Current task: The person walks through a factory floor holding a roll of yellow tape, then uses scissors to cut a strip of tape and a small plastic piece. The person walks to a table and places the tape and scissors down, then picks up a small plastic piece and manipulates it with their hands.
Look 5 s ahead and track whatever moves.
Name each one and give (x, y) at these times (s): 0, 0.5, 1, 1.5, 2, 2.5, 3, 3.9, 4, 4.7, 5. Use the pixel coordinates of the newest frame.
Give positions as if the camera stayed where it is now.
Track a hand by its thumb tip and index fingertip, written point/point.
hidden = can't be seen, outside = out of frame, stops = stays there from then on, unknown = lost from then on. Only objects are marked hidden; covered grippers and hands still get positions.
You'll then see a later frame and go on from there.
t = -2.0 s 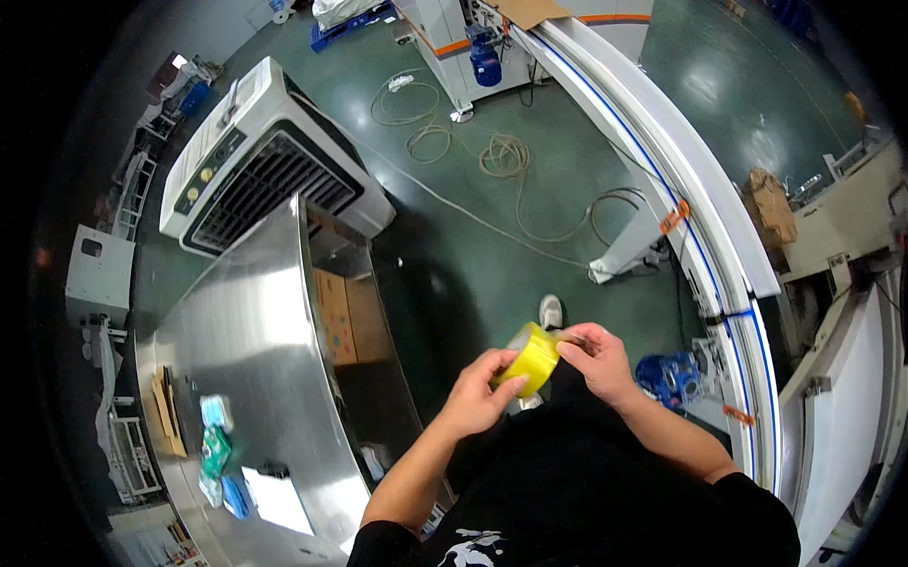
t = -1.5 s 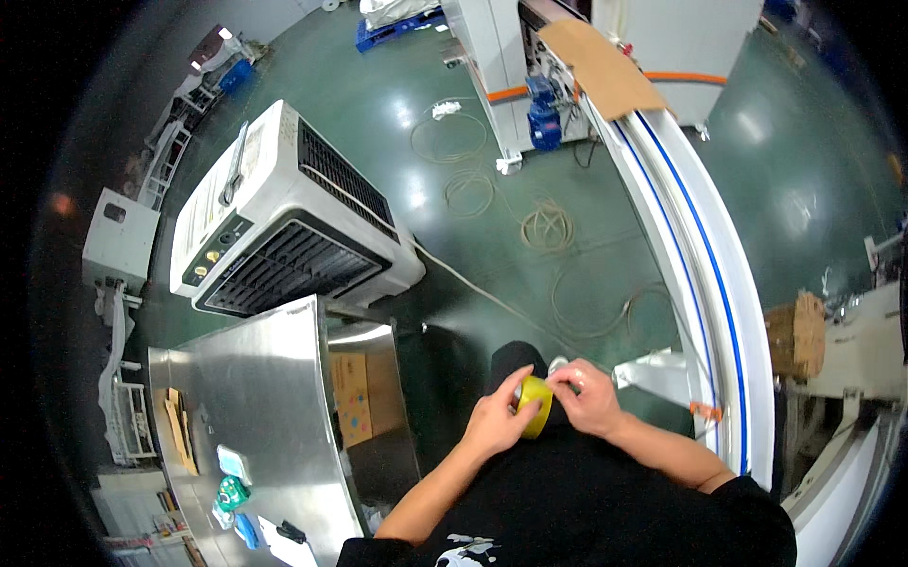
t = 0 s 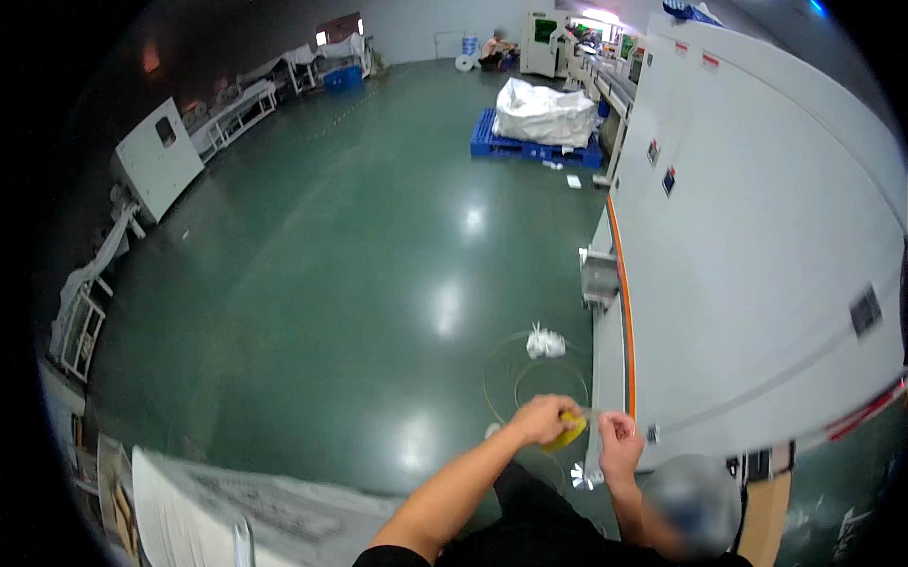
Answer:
yellow tape roll: (565, 428) (456, 310) (429, 184) (407, 143) (405, 115) (395, 135) (413, 114) (434, 92) (445, 88) (491, 74) (520, 66)
left hand: (574, 426)/(576, 414) (464, 309)/(469, 309) (430, 187)/(435, 183) (412, 145)/(415, 145) (407, 111)/(408, 114) (401, 131)/(399, 134) (405, 123)/(402, 125) (439, 91)/(438, 91) (442, 92)/(440, 92) (496, 74)/(496, 75) (525, 65)/(524, 66)
right hand: (601, 420)/(601, 416) (474, 278)/(473, 276) (444, 172)/(445, 173) (416, 130)/(415, 130) (413, 101)/(414, 102) (452, 113)/(455, 116) (457, 101)/(459, 105) (480, 92)/(481, 96) (491, 84)/(493, 88) (501, 88)/(501, 91) (531, 81)/(531, 84)

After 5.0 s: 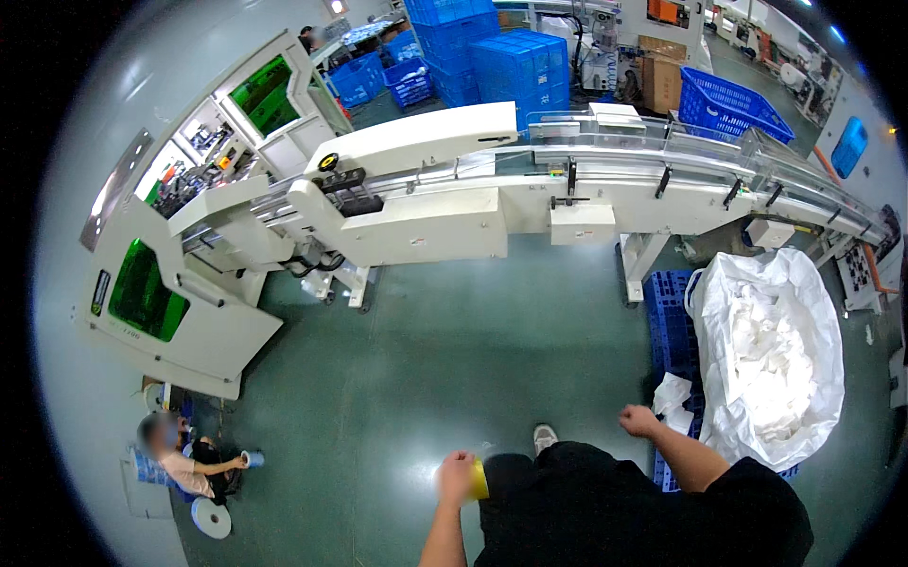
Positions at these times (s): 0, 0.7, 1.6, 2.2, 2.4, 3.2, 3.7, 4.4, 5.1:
yellow tape roll: (477, 479) (366, 192) (377, 156) (375, 155) (375, 155) (366, 135) (366, 133) (374, 129) (369, 122)
black scissors: hidden hidden (397, 129) (408, 168) (410, 174) (391, 91) (380, 98) (378, 109) (382, 107)
left hand: (466, 457)/(461, 458) (372, 200)/(373, 190) (395, 156)/(402, 147) (393, 153)/(400, 145) (393, 151)/(399, 143) (360, 123)/(368, 127) (364, 118)/(373, 121) (368, 113)/(372, 113) (357, 100)/(364, 100)
right hand: (614, 422)/(618, 421) (499, 229)/(501, 228) (462, 114)/(461, 113) (428, 181)/(424, 180) (428, 188)/(420, 184) (428, 117)/(415, 113) (420, 123)/(414, 120) (376, 139)/(392, 135) (376, 136)/(390, 131)

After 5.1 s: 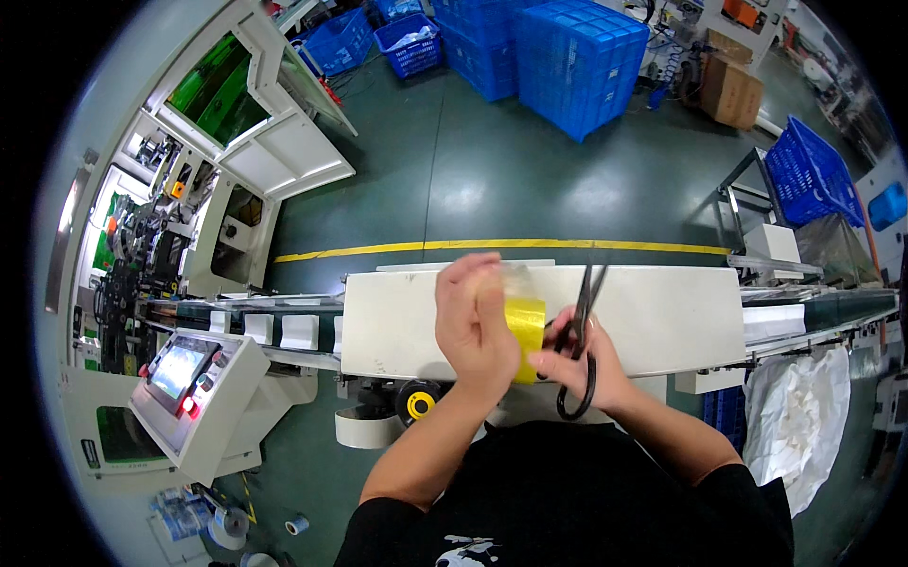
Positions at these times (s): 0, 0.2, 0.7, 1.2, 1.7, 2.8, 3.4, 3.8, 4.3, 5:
yellow tape roll: (524, 337) (523, 330) (528, 315) (519, 317) (525, 314) (534, 309) (532, 307) stops
black scissors: (579, 337) (581, 345) (577, 322) (615, 318) (591, 304) (575, 295) (569, 292) (573, 295) (576, 292) (587, 281)
clear tape strip: hidden hidden hidden hidden (485, 280) (505, 308) (474, 307) (452, 288) (470, 305) (436, 278)
left hand: (492, 282)/(503, 271) (492, 272)/(505, 262) (503, 267)/(518, 258) (483, 262)/(501, 243) (486, 276)/(494, 253) (503, 301)/(508, 275) (477, 298)/(484, 275) (444, 292)/(456, 265) (485, 286)/(484, 276) (435, 286)/(457, 260)
right hand: (532, 355)/(554, 332) (535, 366)/(557, 344) (533, 338)/(556, 322) (610, 340)/(617, 313) (595, 324)/(601, 298) (583, 314)/(585, 292) (576, 309)/(583, 286) (583, 310)/(586, 286) (588, 314)/(590, 282) (597, 300)/(599, 282)

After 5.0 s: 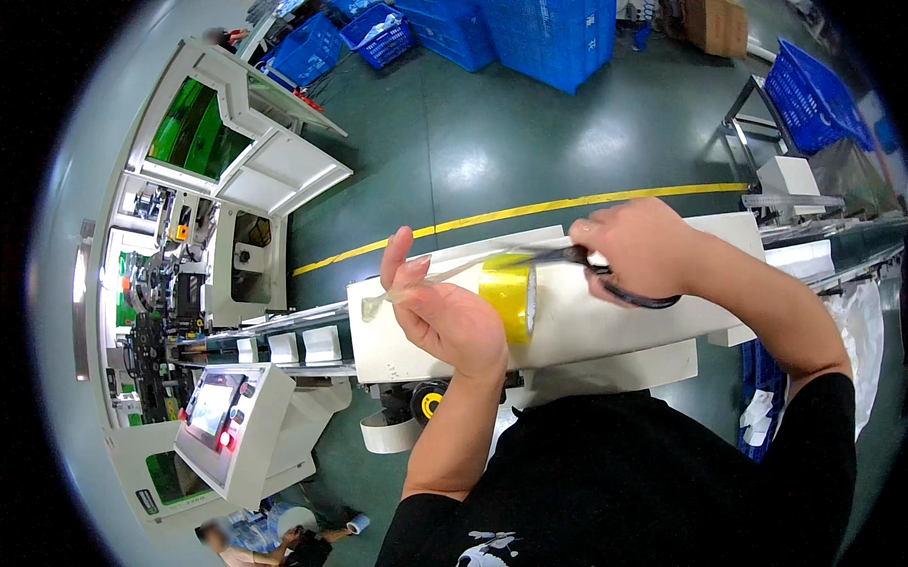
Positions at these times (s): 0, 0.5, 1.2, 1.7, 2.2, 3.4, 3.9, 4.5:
yellow tape roll: (508, 299) (506, 303) (495, 322) (465, 367) (516, 414) (563, 420) (695, 414) (786, 294)
black scissors: (580, 255) (633, 248) (658, 273) stops
clear tape strip: (409, 289) (405, 285) (398, 271) (406, 296) (568, 240) (493, 304) (370, 242) (546, 257)
left hand: (407, 298)/(428, 264) (404, 295)/(419, 253) (394, 291)/(412, 250) (399, 316)/(415, 276) (550, 265)/(545, 258) (492, 325)/(506, 301) (367, 262)/(388, 242) (583, 301)/(539, 233)
right hand: (597, 272)/(597, 251) (621, 271)/(636, 241) (591, 299)/(587, 276) (536, 317)/(539, 314) (572, 364)/(570, 359) (548, 423)/(562, 391) (676, 407)/(700, 379) (719, 289)/(732, 258)

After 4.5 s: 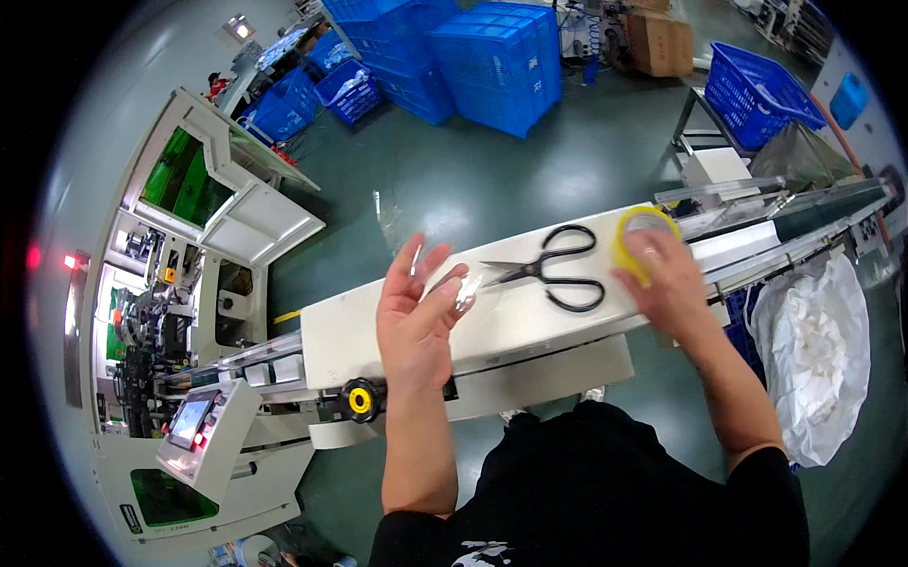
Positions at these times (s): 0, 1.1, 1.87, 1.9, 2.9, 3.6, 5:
black scissors: (543, 269) (603, 374) (594, 377) (593, 377) (594, 371) (598, 373) (650, 274)
clear tape strip: (418, 255) (468, 235) (467, 238) (465, 239) (462, 232) (468, 236) (544, 265)
left hand: (449, 286)/(417, 240) (513, 297)/(451, 193) (511, 307)/(447, 199) (510, 307)/(446, 200) (507, 306)/(443, 198) (512, 313)/(448, 201) (561, 363)/(535, 232)
right hand: (620, 276)/(625, 242) (607, 415)/(588, 386) (595, 411)/(576, 385) (594, 411)/(575, 386) (588, 404)/(578, 384) (587, 393)/(585, 386) (606, 335)/(618, 297)

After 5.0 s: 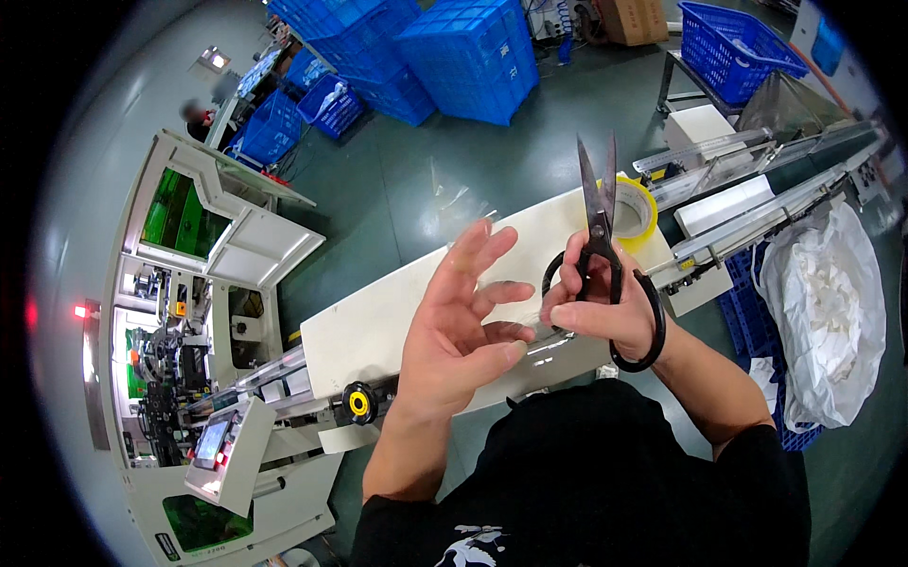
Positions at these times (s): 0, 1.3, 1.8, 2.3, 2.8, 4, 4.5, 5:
black scissors: (600, 249) (635, 289) (664, 304) (659, 398) (665, 427) (681, 343) (660, 331) (676, 410)
clear tape strip: (490, 255) (560, 325) (582, 315) (591, 308) (594, 317) (589, 299) (593, 305) (586, 293)
left hand: (518, 351)/(477, 224) (555, 353)/(547, 299) (568, 348)/(551, 279) (577, 339)/(551, 288) (598, 368)/(578, 324) (578, 355)/(588, 291) (594, 364)/(572, 298) (589, 371)/(565, 346)
right hand: (563, 318)/(577, 277) (595, 343)/(611, 299) (629, 322)/(642, 305) (646, 413)/(649, 409) (651, 440)/(658, 440) (667, 363)/(672, 352) (646, 348)/(650, 340) (663, 421)/(665, 420)

